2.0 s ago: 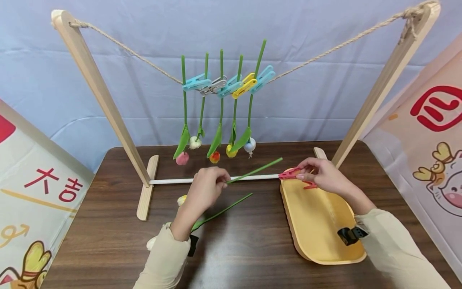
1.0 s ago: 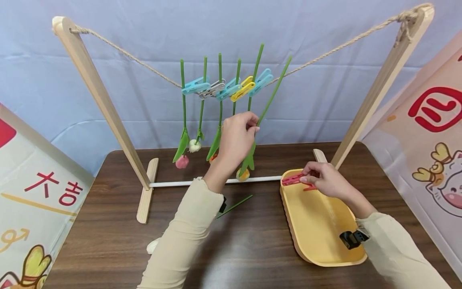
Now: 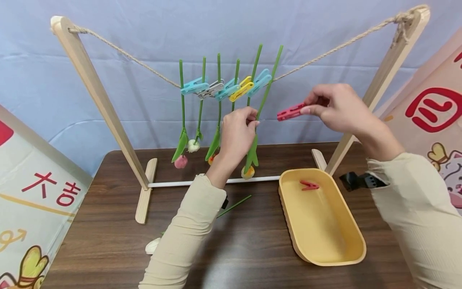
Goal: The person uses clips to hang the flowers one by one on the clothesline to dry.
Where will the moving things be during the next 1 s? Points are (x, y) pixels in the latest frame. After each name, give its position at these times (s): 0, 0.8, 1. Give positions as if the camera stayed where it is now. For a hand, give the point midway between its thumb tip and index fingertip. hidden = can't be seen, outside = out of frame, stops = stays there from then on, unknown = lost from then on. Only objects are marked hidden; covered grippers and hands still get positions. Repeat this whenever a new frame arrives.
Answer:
red clothespin: (292, 112) (288, 71) (283, 77)
right hand: (309, 111) (304, 66) (299, 71)

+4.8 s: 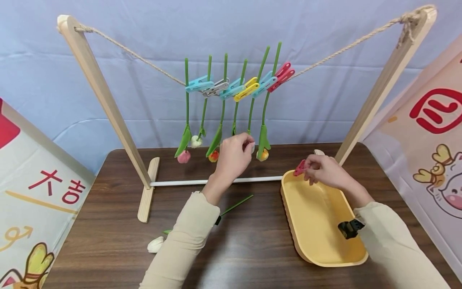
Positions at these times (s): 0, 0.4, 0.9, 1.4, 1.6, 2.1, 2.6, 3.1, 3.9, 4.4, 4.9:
white tulip: (222, 214) (222, 214) (222, 214) (222, 214) (222, 214) (222, 214) (222, 214) (205, 224) (215, 209) (234, 186) (251, 171)
red clothespin: (300, 168) (281, 168) (269, 171) (267, 174) (266, 175) (275, 175) (286, 179) (288, 181) (296, 183) (300, 181) (302, 181)
left hand: (260, 143) (266, 166) (268, 177) (264, 178) (263, 178) (243, 186) (222, 213) (218, 219) (223, 205) (240, 185) (255, 168)
right hand: (310, 172) (293, 171) (283, 174) (280, 171) (280, 173) (287, 173) (299, 178) (300, 179) (308, 182) (313, 181) (314, 181)

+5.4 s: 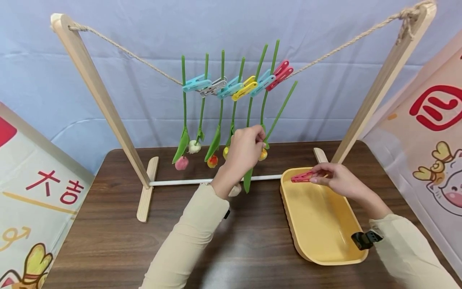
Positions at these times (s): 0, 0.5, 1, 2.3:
white tulip: (265, 140) (274, 118) (278, 111) (277, 111)
red clothespin: (303, 177) (307, 177) (314, 141) (305, 68)
left hand: (270, 141) (278, 122) (283, 117) (281, 115)
right hand: (316, 176) (319, 175) (328, 139) (326, 58)

